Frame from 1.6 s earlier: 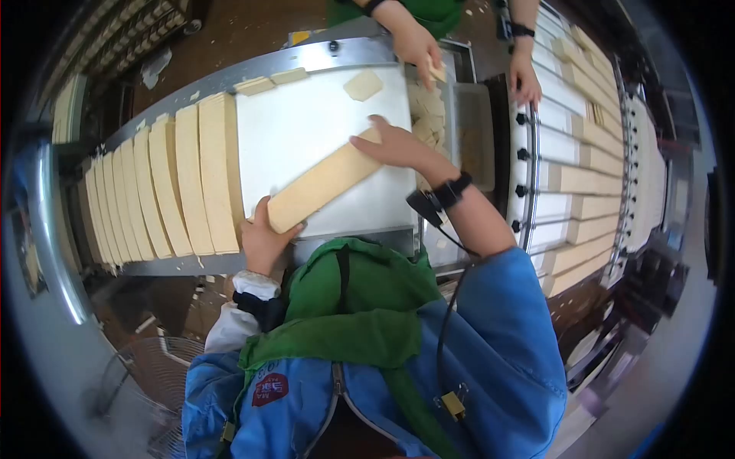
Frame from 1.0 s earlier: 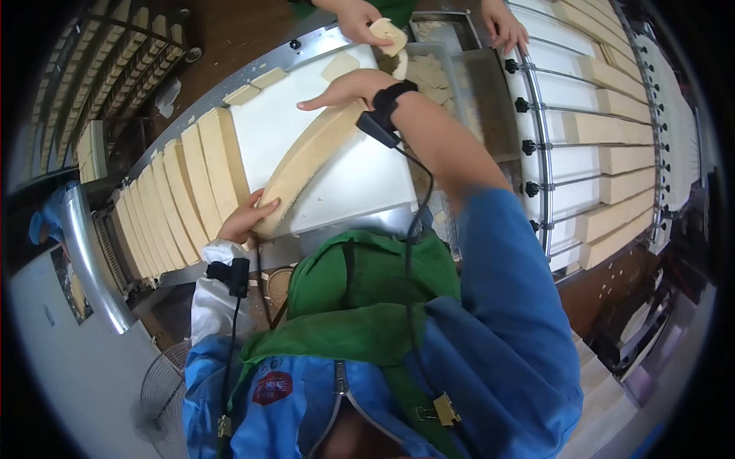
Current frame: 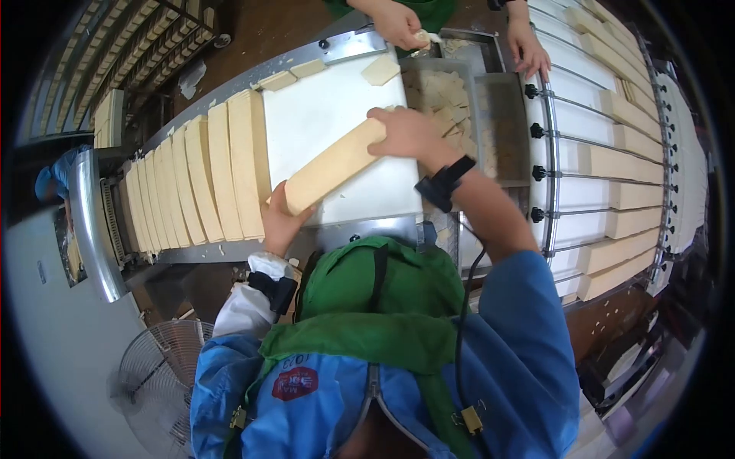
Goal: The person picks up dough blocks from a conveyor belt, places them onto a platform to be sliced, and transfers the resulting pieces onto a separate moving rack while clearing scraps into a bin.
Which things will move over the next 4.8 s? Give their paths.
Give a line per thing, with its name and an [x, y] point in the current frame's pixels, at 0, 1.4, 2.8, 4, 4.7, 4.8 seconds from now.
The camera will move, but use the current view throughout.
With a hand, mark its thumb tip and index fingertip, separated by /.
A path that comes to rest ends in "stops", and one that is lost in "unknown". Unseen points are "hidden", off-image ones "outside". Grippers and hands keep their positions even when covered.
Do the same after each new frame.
long beige wafer stack: [335, 165] [356, 206] [580, 228] [640, 219] [633, 208] [633, 208]
small square wafer scrap: hidden hidden hidden hidden [575, 170] [550, 136]
left hand: [312, 208]/[286, 182] [307, 232]/[252, 192] [466, 222]/[480, 181] [593, 201]/[586, 178] [437, 191]/[426, 174] [403, 201]/[393, 185]
right hand: [372, 149]/[371, 117] [414, 189]/[427, 162] [550, 223]/[584, 197] [590, 218]/[600, 215] [574, 180]/[589, 171] [560, 146]/[575, 137]

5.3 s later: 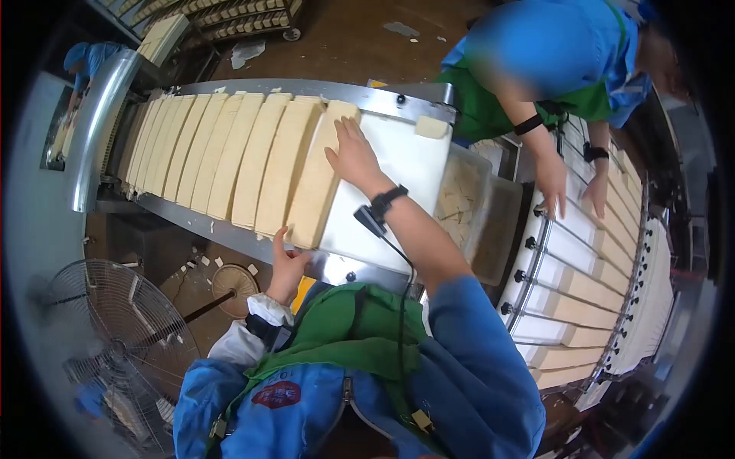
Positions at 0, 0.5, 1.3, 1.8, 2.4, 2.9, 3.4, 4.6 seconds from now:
long beige wafer stack: [320, 177] [335, 189] [422, 245] [508, 318] [556, 331] [556, 331] hidden hidden
long beige wafer stack: [260, 161] [260, 161] [260, 161] [260, 161] [260, 161] [260, 161] [296, 166] [379, 199]
left hand: [311, 256]/[289, 230] [309, 244]/[294, 215] [398, 263]/[407, 229] [516, 350]/[531, 324] [530, 329]/[543, 311] [351, 235]/[334, 213] [295, 241]/[273, 216] [328, 242]/[318, 200]
right hand: [332, 149]/[343, 123] [319, 129]/[338, 108] [486, 280]/[502, 260] [552, 342]/[561, 326] [535, 330]/[553, 317] [500, 275]/[513, 251] [306, 119]/[335, 100] [404, 192]/[437, 163]

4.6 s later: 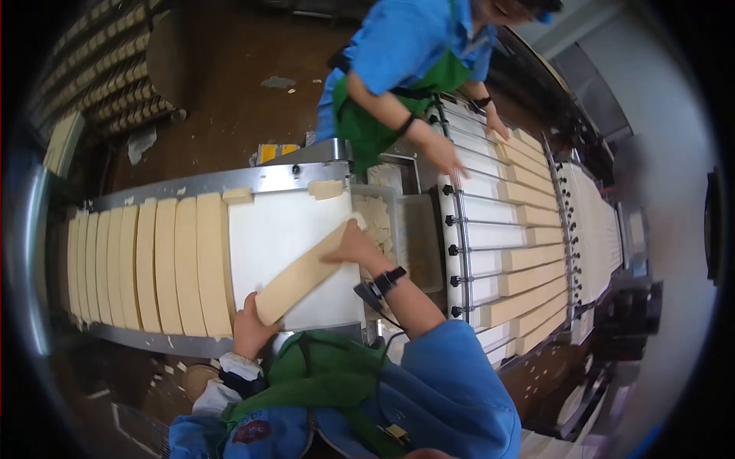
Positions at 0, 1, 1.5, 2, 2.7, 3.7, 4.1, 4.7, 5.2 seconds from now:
long beige wafer stack: [307, 273] [494, 236] [520, 236] [535, 242] [535, 242] hidden hidden hidden hidden
long beige wafer stack: [188, 266] [188, 266] [188, 266] [188, 266] [188, 266] [188, 266] [245, 268] [251, 269] [276, 272]
small square wafer scrap: hidden hidden [491, 234] [551, 241] hidden hidden hidden hidden hidden
left hand: [279, 324]/[255, 291] [484, 249]/[478, 215] [495, 236]/[486, 219] [538, 250]/[548, 244] [411, 325]/[409, 309] [272, 339]/[250, 330] [258, 335]/[228, 314] [258, 334]/[233, 307] [275, 324]/[252, 298]
right hand: [326, 258]/[345, 221] [508, 238]/[517, 223] [520, 332]/[528, 325] [499, 339]/[506, 332] [453, 336]/[475, 318] [323, 295]/[325, 261] [219, 234]/[225, 207] [226, 237]/[232, 214] [266, 227]/[279, 206]

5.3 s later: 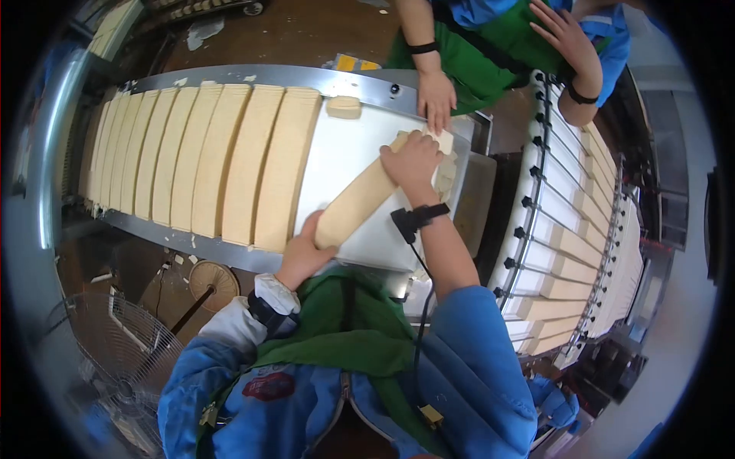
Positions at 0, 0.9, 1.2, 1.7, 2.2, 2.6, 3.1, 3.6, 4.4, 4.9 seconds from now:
long beige wafer stack: [364, 195] [388, 195] [429, 219] [547, 276] [546, 264] [545, 263] [551, 267] [556, 267] hidden hidden
long beige wafer stack: [252, 163] [252, 163] [252, 163] [252, 163] [252, 163] [252, 163] [252, 163] [252, 163] [252, 163] [322, 188]
small square wafer scrap: hidden hidden hidden hidden hidden [557, 260] [563, 262] [564, 316] hidden hidden
left hand: [333, 249]/[317, 210] [357, 246]/[331, 205] [384, 243]/[373, 213] [525, 281]/[536, 256] [542, 259]/[541, 236] [538, 255]/[535, 234] [544, 264]/[544, 247] [533, 258]/[531, 249] [364, 263]/[352, 244] [315, 265]/[293, 233]
right hand: [386, 150]/[408, 136] [415, 174]/[408, 156] [464, 214]/[460, 199] [549, 285]/[562, 267] [558, 263]/[556, 258] [557, 264]/[555, 259] [563, 268]/[569, 260] [564, 322]/[571, 318] [450, 237]/[454, 217] [315, 132]/[331, 106]

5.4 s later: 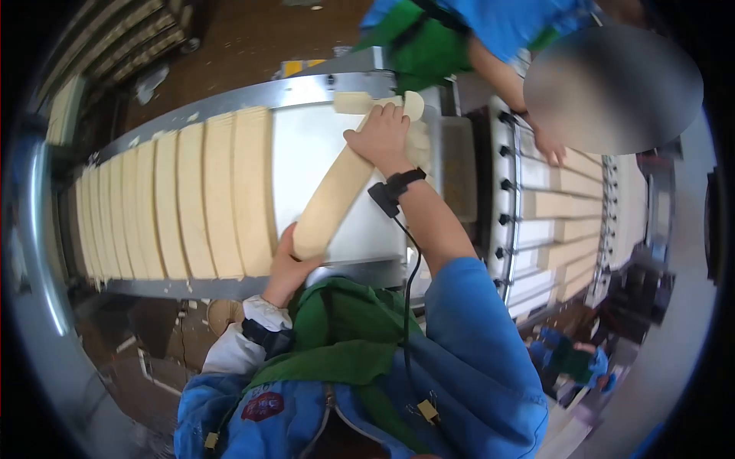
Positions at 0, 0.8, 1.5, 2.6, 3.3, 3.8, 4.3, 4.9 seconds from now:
long beige wafer stack: [336, 193] [576, 309] [591, 302] [569, 293] hidden hidden hidden hidden
long beige wafer stack: [222, 195] hidden hidden [260, 194] [282, 200] [341, 213] [536, 318] [531, 309]
left hand: [320, 255]/[298, 221] [509, 324]/[515, 291] [523, 297]/[528, 273] [286, 279]/[253, 264] [294, 272]/[261, 237] [305, 258]/[291, 220] [506, 336]/[515, 307] [515, 328]/[517, 309]
right hand: [348, 134]/[375, 113] [546, 295]/[554, 279] [547, 300]/[559, 287] [274, 184]/[264, 150] [271, 136]/[287, 112] [396, 206]/[390, 181] [555, 320]/[567, 305] [558, 284]/[557, 293]

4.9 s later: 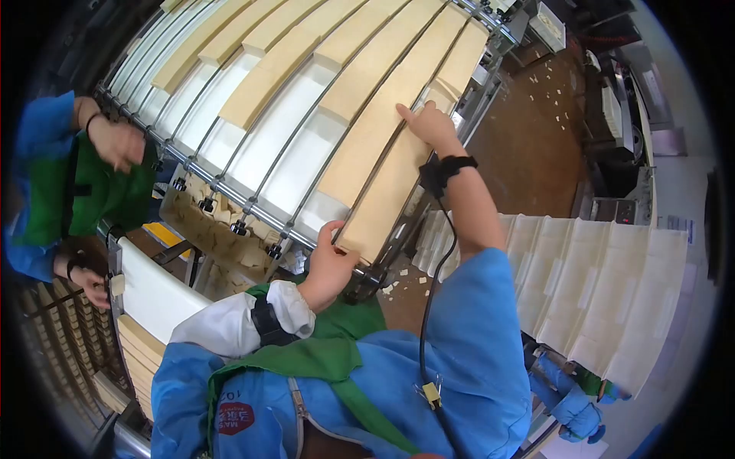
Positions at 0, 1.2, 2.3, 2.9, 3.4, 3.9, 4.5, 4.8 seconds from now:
long beige wafer stack: [390, 186] [412, 127] hidden hidden hidden hidden hidden hidden
long beige wafer stack: hidden hidden [164, 347] [158, 327] [167, 315] [167, 311] [239, 164] [258, 147]
left hand: [357, 255]/[343, 227] [250, 274]/[241, 274] [190, 375]/[184, 375] [183, 368]/[166, 361] [187, 359]/[166, 354] [183, 347]/[166, 343] [218, 225]/[189, 202] [224, 206]/[197, 191]
right hand: [397, 110]/[430, 111] [376, 195]/[382, 149] [134, 345]/[121, 333] [133, 300]/[123, 278] [152, 291]/[132, 287] [141, 289]/[135, 287] [285, 118]/[264, 93] [298, 74]/[306, 76]

